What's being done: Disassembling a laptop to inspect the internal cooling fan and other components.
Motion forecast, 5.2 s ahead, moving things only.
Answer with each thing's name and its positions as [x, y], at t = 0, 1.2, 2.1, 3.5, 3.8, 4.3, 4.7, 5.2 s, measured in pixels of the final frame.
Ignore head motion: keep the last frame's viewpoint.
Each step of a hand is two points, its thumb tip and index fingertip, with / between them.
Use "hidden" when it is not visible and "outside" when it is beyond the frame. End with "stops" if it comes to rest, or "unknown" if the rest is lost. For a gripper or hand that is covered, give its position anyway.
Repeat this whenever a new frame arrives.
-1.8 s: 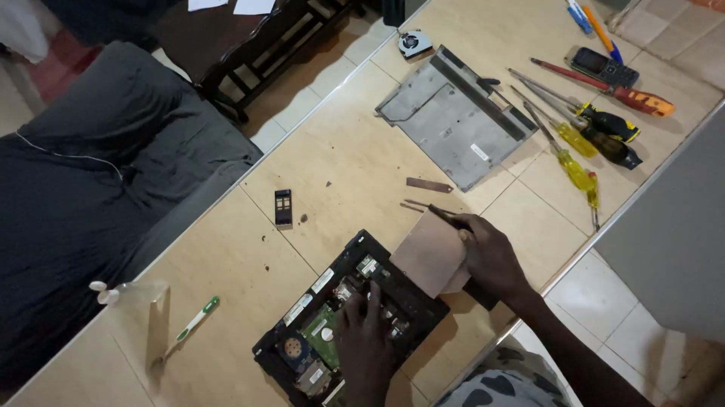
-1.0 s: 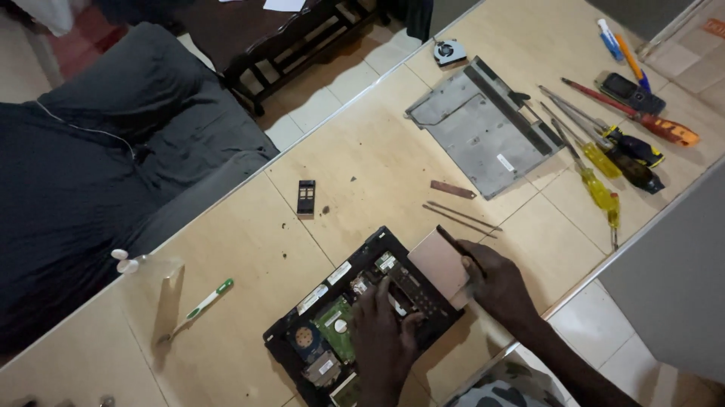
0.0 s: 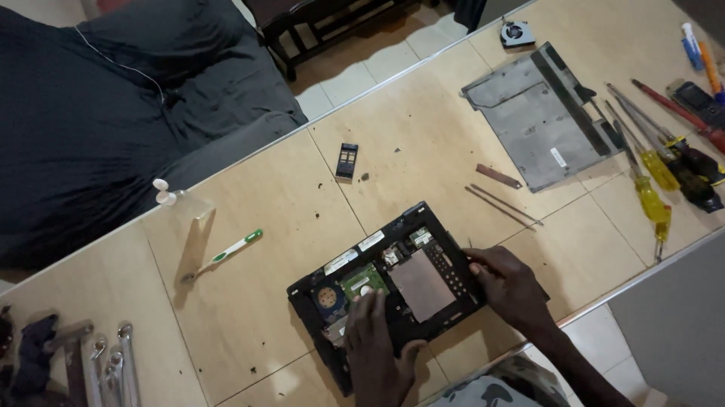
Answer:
left hand: [425, 332]/[380, 291] [424, 336]/[400, 297] [432, 339]/[404, 299] [426, 349]/[409, 312] outside outside outside outside
right hand: [475, 267]/[463, 250] [473, 272]/[463, 250] [507, 260]/[494, 248] [520, 274]/[518, 256] [567, 281]/[568, 268] [512, 266]/[506, 256] [552, 268]/[544, 261] [543, 306]/[534, 298]

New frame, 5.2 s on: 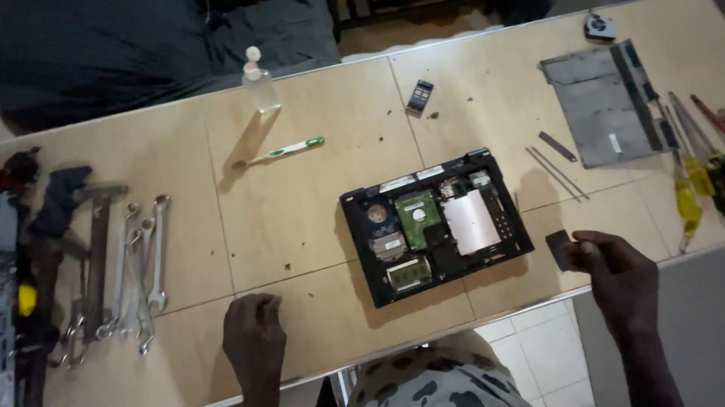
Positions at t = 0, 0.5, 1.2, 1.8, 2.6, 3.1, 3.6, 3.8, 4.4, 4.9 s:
tiny dark screw: [333, 299] [429, 287] [443, 285] [456, 239] hidden hidden hidden hidden hidden hidden
left hand: [271, 301]/[272, 303] [411, 283]/[426, 293] [433, 291]/[442, 283] [367, 288]/[366, 280] [360, 291]/[358, 286] [358, 292]/[358, 287] [358, 292]/[358, 286] [359, 294]/[357, 287] [359, 291]/[357, 287] [356, 305]/[353, 299]
right hand: [585, 246]/[577, 239] [441, 298]/[436, 280] [454, 289]/[451, 280] [460, 239]/[461, 238] [463, 245]/[458, 242] [460, 238]/[451, 239] [459, 239]/[452, 235] [457, 242]/[454, 233] [449, 236]/[458, 236] [541, 217]/[539, 212]

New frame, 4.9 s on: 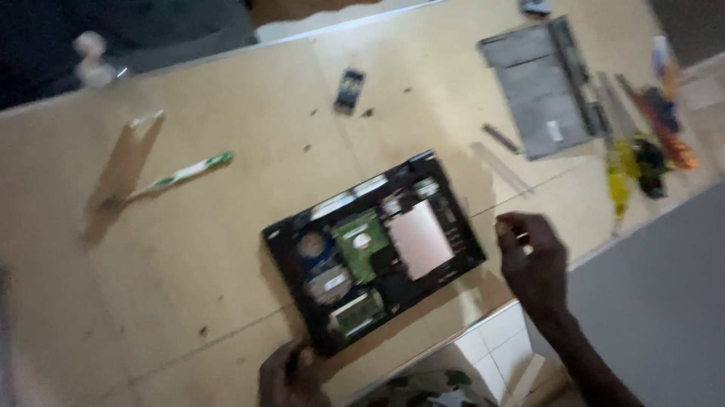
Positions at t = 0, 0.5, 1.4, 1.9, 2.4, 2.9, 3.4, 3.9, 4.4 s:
small yellow screwdriver: [618, 215] [626, 214] [464, 275] [444, 269] [446, 270] [440, 270] [434, 269] stops
left hand: [302, 355]/[299, 343] [306, 336]/[291, 326] [412, 279]/[402, 248] [416, 273]/[407, 244] [414, 272]/[406, 241] [415, 270]/[408, 240] [430, 275]/[409, 244] [422, 274]/[410, 246] [418, 278]/[410, 244]
right hand: [498, 230]/[496, 225] [622, 215]/[628, 209] [474, 284]/[472, 269] [453, 280]/[441, 266] [455, 281]/[440, 264] [443, 280]/[436, 269] [445, 277]/[433, 250] [435, 281]/[446, 260] [454, 286]/[453, 268]

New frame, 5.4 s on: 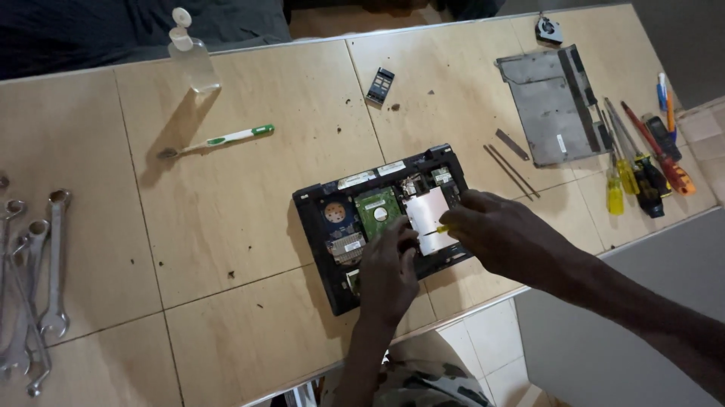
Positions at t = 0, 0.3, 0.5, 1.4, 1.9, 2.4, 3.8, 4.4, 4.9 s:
small yellow screwdriver: [443, 228] [438, 237] [436, 236] stops
right hand: [456, 240]/[446, 234] [450, 248]/[440, 246] [446, 242]/[439, 242] [440, 244]/[442, 245] [450, 244]/[439, 244] [446, 243]/[439, 244] [443, 244]/[452, 243] [443, 247]/[432, 236] [441, 240]/[440, 237]

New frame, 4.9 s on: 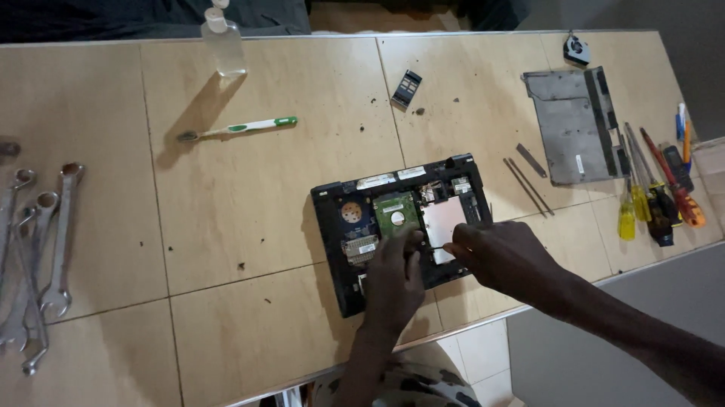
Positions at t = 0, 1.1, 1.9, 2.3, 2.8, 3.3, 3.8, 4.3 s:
left hand: [417, 252]/[418, 227] [426, 254]/[422, 222] [426, 256]/[424, 219] [434, 253]/[427, 227] [418, 262]/[410, 215] [430, 270]/[424, 230] [431, 265]/[421, 233] [430, 272]/[422, 230]
right hand: [457, 253]/[456, 249] [451, 257]/[461, 261] [449, 245]/[462, 253] [460, 257]/[447, 242] [436, 247]/[455, 258] [463, 267]/[454, 256] [465, 261]/[451, 248] [452, 255]/[450, 240]

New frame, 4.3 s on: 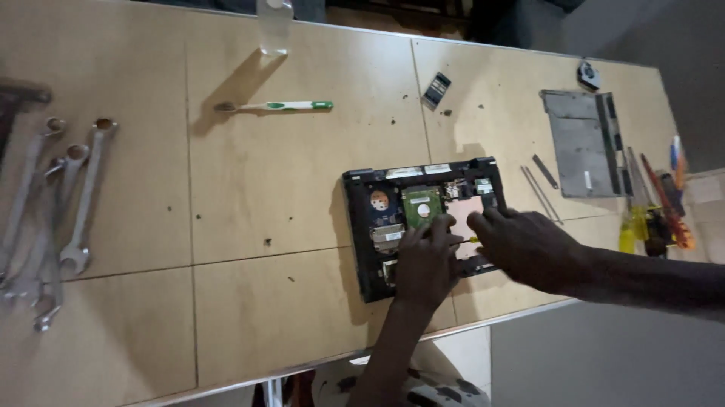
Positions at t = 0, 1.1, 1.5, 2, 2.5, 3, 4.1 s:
left hand: [455, 268]/[455, 223] [458, 252]/[454, 210] [458, 247]/[459, 217] [451, 255]/[453, 210] [450, 263]/[453, 216] [460, 251]/[458, 215] [442, 248]/[445, 203]
right hand: [482, 251]/[480, 237] [468, 232]/[484, 246] [499, 254]/[481, 232] [478, 248]/[484, 247] [492, 262]/[475, 244] [468, 252]/[484, 263] [501, 256]/[481, 243]

